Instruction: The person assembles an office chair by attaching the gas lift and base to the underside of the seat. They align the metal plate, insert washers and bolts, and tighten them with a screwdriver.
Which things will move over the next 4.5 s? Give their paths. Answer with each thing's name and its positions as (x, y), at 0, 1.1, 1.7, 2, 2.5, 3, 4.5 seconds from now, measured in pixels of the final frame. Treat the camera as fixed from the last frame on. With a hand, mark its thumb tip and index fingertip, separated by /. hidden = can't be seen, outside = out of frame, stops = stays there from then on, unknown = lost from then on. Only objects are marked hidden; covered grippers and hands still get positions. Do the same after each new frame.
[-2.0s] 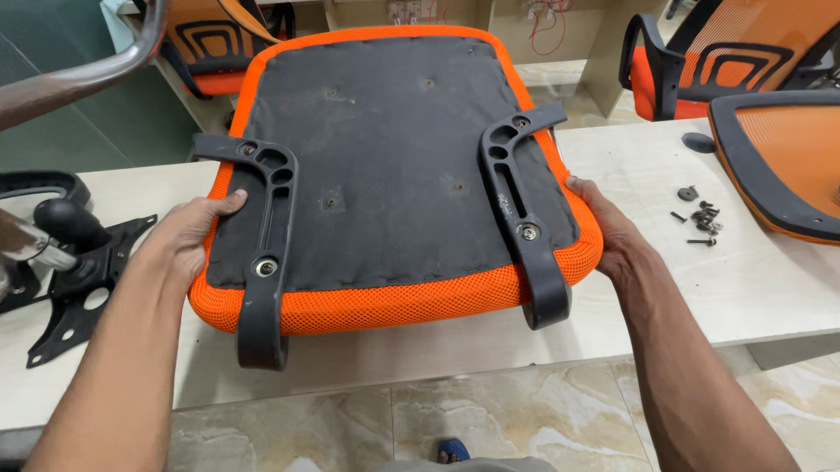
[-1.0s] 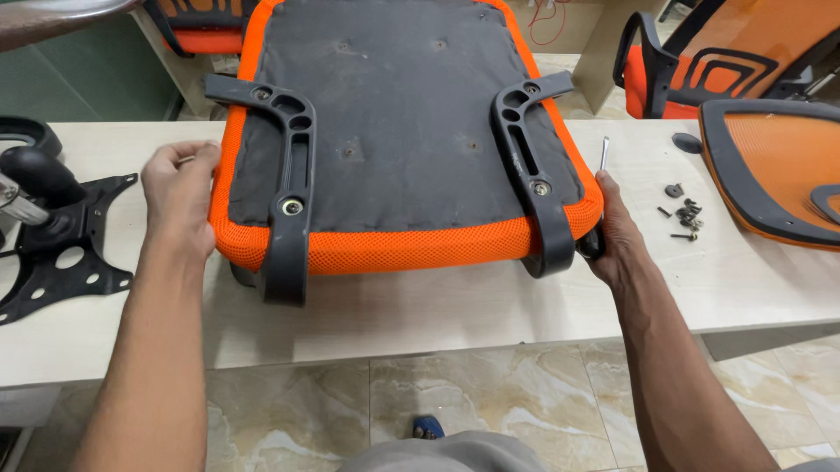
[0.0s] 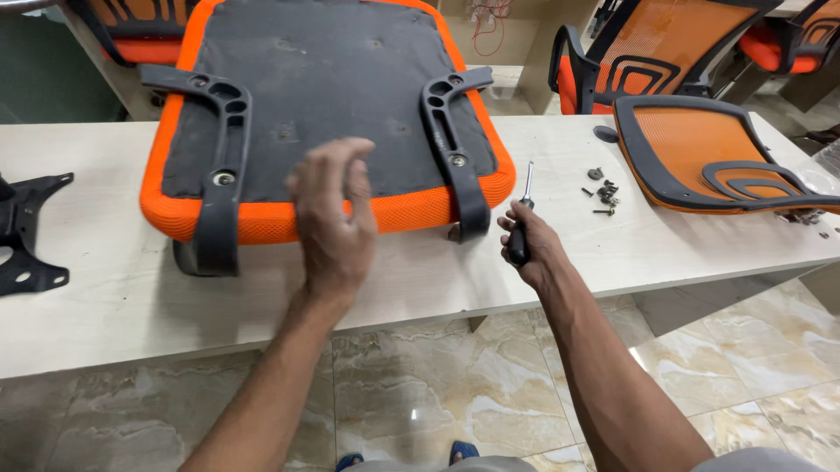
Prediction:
black-handled screwdriver: (522, 223) (682, 191) (708, 171) (708, 171) (708, 171) (708, 171) hidden
bunch of bolts and washers: (604, 191) (604, 191) (595, 170) (587, 186) (595, 183) (598, 171) (587, 194)
left hand: (361, 165)/(366, 149) (614, 228)/(594, 198) (598, 187)/(595, 176) (596, 191)/(590, 180) (600, 195)/(590, 175) (583, 203)/(569, 174) (302, 344)/(315, 344)
right hand: (514, 201)/(509, 214) (669, 222)/(686, 199) (599, 167)/(607, 146) (602, 175)/(598, 172) (593, 186)/(599, 160) (580, 195)/(579, 164) (350, 330)/(335, 325)

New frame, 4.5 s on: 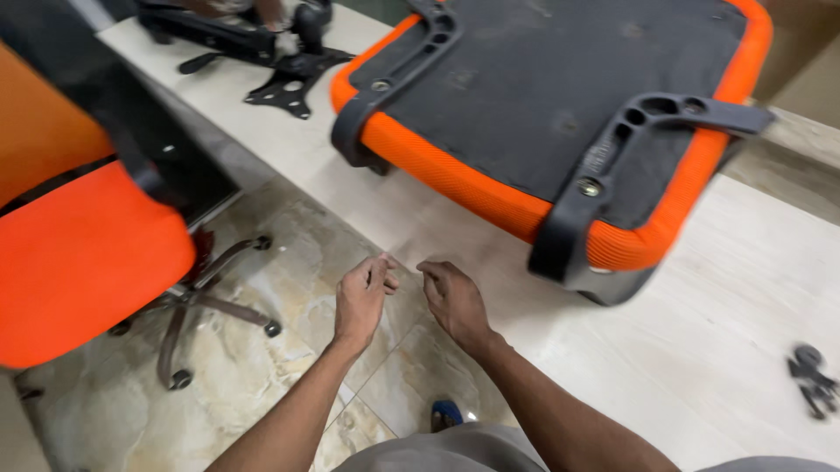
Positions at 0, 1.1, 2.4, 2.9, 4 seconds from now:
chair base with gas lift and metal mounting plate: (295, 52) (295, 52) (316, 17) (323, 23) outside
left hand: (385, 257)/(397, 267) (185, 103)/(181, 90) (269, 66)/(273, 78) (279, 68)/(281, 74) (176, 10)/(189, 49)
right hand: (428, 280)/(423, 268) (163, 47)/(170, 40) outside outside outside

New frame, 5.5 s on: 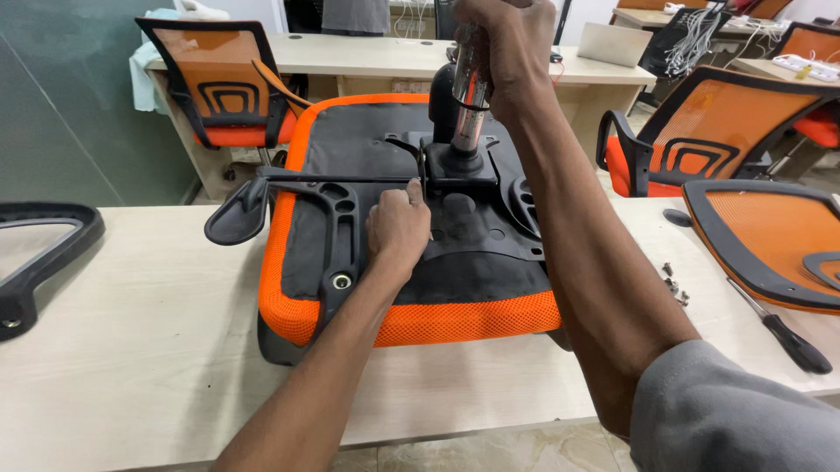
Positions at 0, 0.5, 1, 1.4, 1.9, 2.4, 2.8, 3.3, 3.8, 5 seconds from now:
chair base with gas lift and metal mounting plate: (466, 131) (452, 127) (456, 131) (457, 136) (449, 143) (443, 135) (441, 135) (438, 142) (449, 141) (443, 156)
left hand: (415, 180)/(423, 223) (416, 177)/(413, 207) (421, 147)/(419, 160) (388, 184)/(390, 180) (376, 220)/(389, 195) (371, 223)/(386, 202) (368, 222)/(386, 203) (388, 216)/(394, 208) (404, 220)/(403, 208) (402, 221)/(398, 221)
right hand: (466, 16)/(469, 26) (437, 31)/(447, 39) (444, 39)/(456, 44) (448, 52)/(459, 63) (433, 105)/(442, 120) (429, 100)/(440, 111) (426, 98)/(436, 111) (481, 152)/(483, 157) (496, 215)/(501, 210) (507, 219)/(503, 213)

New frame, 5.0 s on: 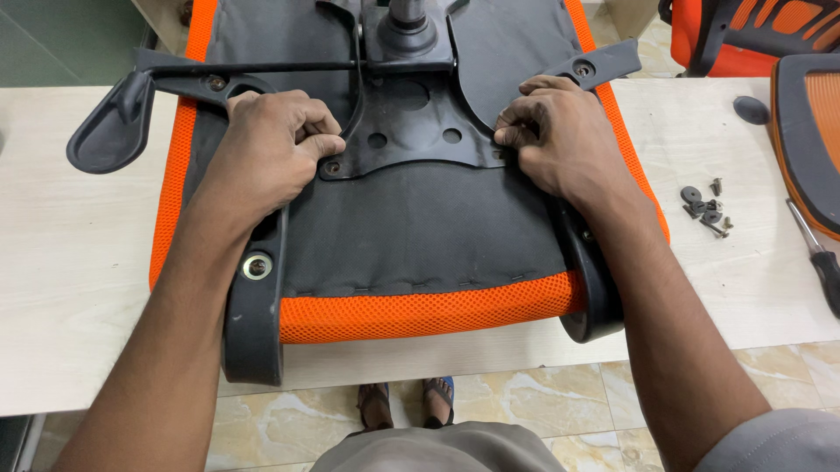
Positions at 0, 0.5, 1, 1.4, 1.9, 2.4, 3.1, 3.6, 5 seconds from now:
chair base with gas lift and metal mounting plate: (407, 26) (411, 3) (412, 12) (409, 13) (415, 34) (419, 50) (411, 28) (413, 31) outside
left hand: (342, 142)/(336, 141) (349, 130)/(339, 131) (369, 113)/(351, 127) (367, 110)/(349, 125) (366, 95)/(352, 108) (370, 118)/(360, 116) (363, 119)/(354, 119) (359, 140)/(346, 137) (354, 133)/(340, 141)
right hand: (505, 140)/(501, 129) (501, 136)/(506, 127) (484, 126)/(492, 118) (482, 121)/(485, 113) (525, 129)/(513, 123) (503, 144)/(515, 135) (500, 143)/(514, 141) (468, 121)/(484, 114) (477, 115)/(494, 118)

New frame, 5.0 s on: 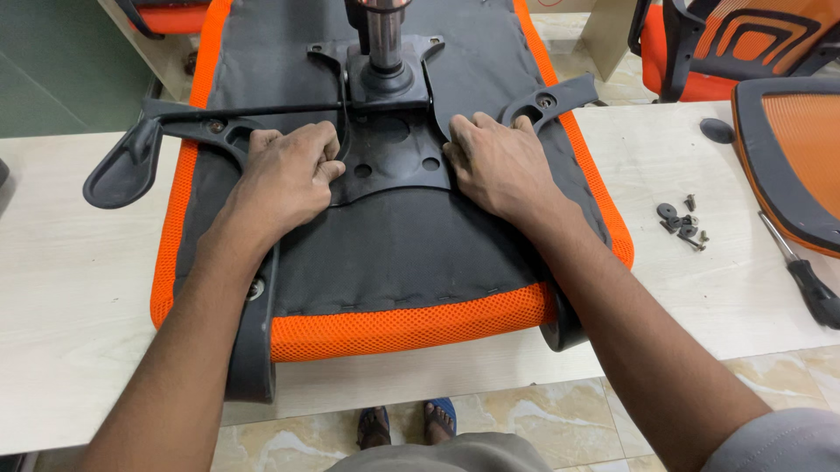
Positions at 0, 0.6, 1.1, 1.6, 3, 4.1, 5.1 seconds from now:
left hand: (339, 169)/(327, 177) (343, 166)/(326, 170) (347, 163)/(330, 166) (347, 165)/(332, 169) (327, 182)/(319, 180) stops
right hand: (449, 148)/(466, 150) (453, 153)/(470, 153) (463, 160)/(470, 155) (461, 165)/(465, 156) (479, 174)/(487, 179) (472, 174)/(484, 176) (476, 168)/(484, 168)

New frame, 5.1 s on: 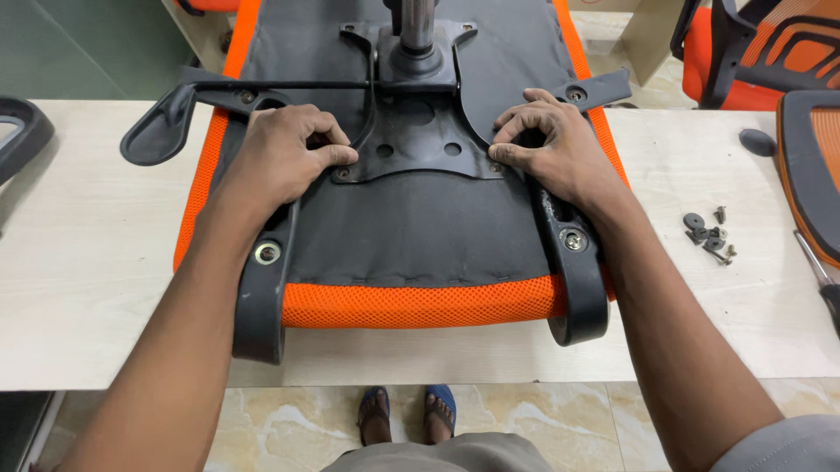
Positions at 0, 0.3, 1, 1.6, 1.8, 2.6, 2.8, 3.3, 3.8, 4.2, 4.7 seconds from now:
bolt with black washer: hidden hidden hidden hidden (755, 255) (744, 277) (780, 280) (743, 266) (587, 236) (526, 153) (506, 152)
left hand: (351, 157)/(341, 151) (374, 151)/(358, 121) (665, 310)/(659, 296) (811, 366)/(799, 357) (791, 359)/(778, 351) (785, 308)/(739, 276) (806, 296)/(772, 275) (760, 287)/(729, 253) (604, 249)/(576, 210) (517, 159)/(505, 135) (469, 132)/(472, 124)
right hand: (495, 156)/(503, 157) (524, 130)/(531, 133) (670, 276)/(657, 273) (781, 271)/(780, 257) (754, 263)/(754, 250) (758, 276)/(743, 275) (794, 283)/(772, 278) (775, 283)/(740, 248) (597, 241)/(586, 212) (533, 165)/(528, 131) (508, 165)/(508, 144)

